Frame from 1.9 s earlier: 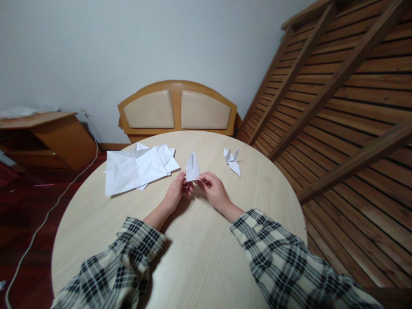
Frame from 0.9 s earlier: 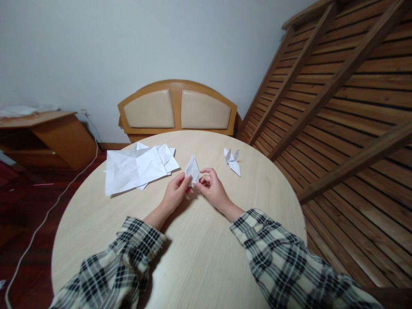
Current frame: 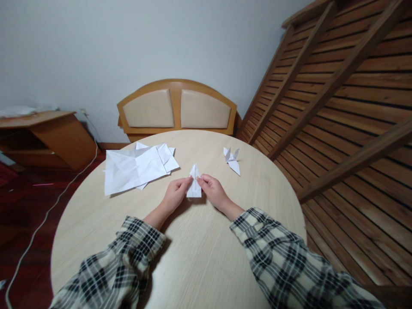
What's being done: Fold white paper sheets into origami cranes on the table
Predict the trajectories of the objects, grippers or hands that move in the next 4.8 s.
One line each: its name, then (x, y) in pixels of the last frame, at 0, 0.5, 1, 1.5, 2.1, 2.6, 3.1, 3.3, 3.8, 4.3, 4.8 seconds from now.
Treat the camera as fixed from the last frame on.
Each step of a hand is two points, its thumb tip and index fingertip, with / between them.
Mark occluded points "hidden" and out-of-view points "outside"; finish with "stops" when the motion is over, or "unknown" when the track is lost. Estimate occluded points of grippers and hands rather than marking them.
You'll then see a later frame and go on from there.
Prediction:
white folded paper crane: (194, 183) (194, 185) (197, 187) (201, 176) (192, 169) (195, 167) (195, 168) stops
left hand: (192, 177)/(187, 192) (194, 178)/(187, 194) (196, 180)/(188, 195) (196, 181)/(191, 192) (187, 174)/(187, 184) (190, 176)/(190, 174) (190, 178)/(191, 177) (194, 180)/(191, 177) (191, 177)/(191, 180) (192, 179)/(193, 178) (194, 180)/(196, 179)
right hand: (196, 178)/(201, 188) (196, 178)/(201, 189) (197, 177)/(203, 187) (209, 168)/(207, 178) (196, 180)/(197, 181) (197, 180)/(198, 180) (197, 182)/(198, 183) (197, 182)/(198, 183) (196, 182)/(198, 184) (198, 177)/(199, 181) (199, 177)/(197, 178)

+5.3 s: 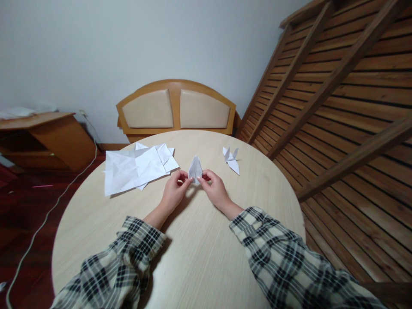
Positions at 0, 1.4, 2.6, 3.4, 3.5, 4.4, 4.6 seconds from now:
left hand: (192, 178)/(189, 178) (192, 179)/(190, 179) (197, 183)/(197, 183) (194, 179)/(194, 178) stops
right hand: (198, 177)/(198, 178) (198, 178)/(201, 180) (204, 171)/(204, 182) (198, 179)/(197, 174) (198, 180)/(197, 173) (200, 178)/(197, 174) (202, 179)/(197, 178)

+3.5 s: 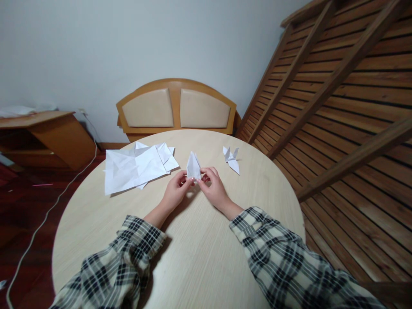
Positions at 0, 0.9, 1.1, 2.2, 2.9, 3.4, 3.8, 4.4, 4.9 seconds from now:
white folded paper crane: (193, 168) (194, 169) (195, 170) (193, 175) stops
left hand: (194, 179)/(194, 176) (194, 179)/(195, 178) (192, 178)/(194, 178) (187, 173)/(190, 179) (192, 177)/(194, 178) (193, 178)/(193, 180) (194, 179)/(192, 182) (193, 177)/(191, 184) (194, 178)/(190, 186)
right hand: (198, 179)/(197, 173) (200, 178)/(197, 174) (202, 178)/(197, 177) (201, 180)/(197, 181) (201, 179)/(198, 181) (199, 179)/(202, 165) (196, 179)/(198, 181) (198, 177)/(201, 183) (200, 176)/(203, 183)

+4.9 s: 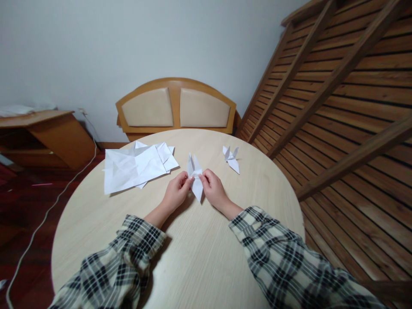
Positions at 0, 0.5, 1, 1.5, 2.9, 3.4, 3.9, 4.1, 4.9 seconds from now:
left hand: (193, 178)/(190, 185) (191, 177)/(190, 170) (188, 178)/(189, 171) (188, 182)/(188, 174) (196, 186)/(198, 185) (187, 183)/(191, 189) (195, 188)/(196, 189) (194, 189)/(197, 190) (195, 190)/(195, 194)
right hand: (200, 175)/(203, 182) (202, 173)/(201, 181) (201, 175)/(196, 174) (199, 183)/(197, 184) (198, 184)/(195, 183) (197, 186)/(190, 186) (199, 186)/(200, 180) stops

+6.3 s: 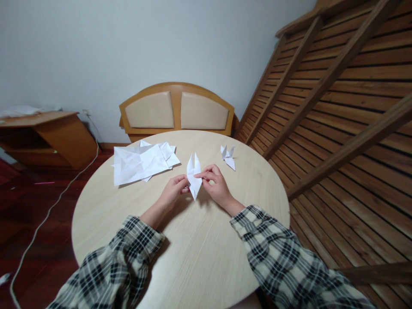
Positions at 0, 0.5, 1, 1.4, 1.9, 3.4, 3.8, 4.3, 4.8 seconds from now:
white folded paper crane: (194, 177) (194, 177) (194, 178) (194, 179) (198, 183) (203, 198) stops
right hand: (203, 178)/(194, 177) (203, 178)/(194, 178) (203, 178)/(194, 179) (204, 178)/(198, 182) (195, 178)/(198, 178) (191, 182)/(191, 187) stops

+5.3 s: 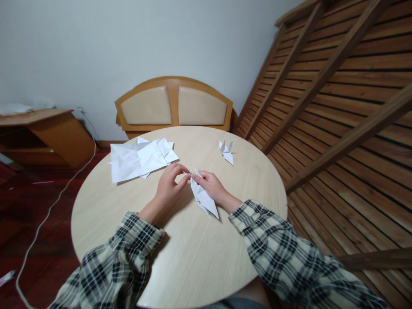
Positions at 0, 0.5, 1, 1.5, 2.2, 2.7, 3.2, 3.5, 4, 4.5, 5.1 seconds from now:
white folded paper crane: (203, 195) (204, 195) (204, 195) (205, 196) (200, 195) (198, 198) (198, 198) (198, 198) (199, 198) (199, 198) (195, 182)
left hand: (189, 175)/(188, 176) (190, 175)/(191, 177) (190, 175)/(189, 177) (190, 175)/(189, 178) (189, 173)/(189, 177) (188, 172)/(186, 182) (188, 173)/(184, 181) (186, 170)/(182, 180) (190, 174)/(186, 182) (189, 173)/(184, 181) (169, 161)/(172, 172)
right hand: (191, 175)/(195, 182) (194, 172)/(199, 181) (194, 172)/(199, 181) (195, 172)/(198, 178) (191, 176)/(193, 178) (189, 179)/(195, 184) (188, 180)/(193, 184) (187, 180)/(194, 185) (188, 180)/(192, 185) (187, 183)/(191, 187) (192, 174)/(196, 183)

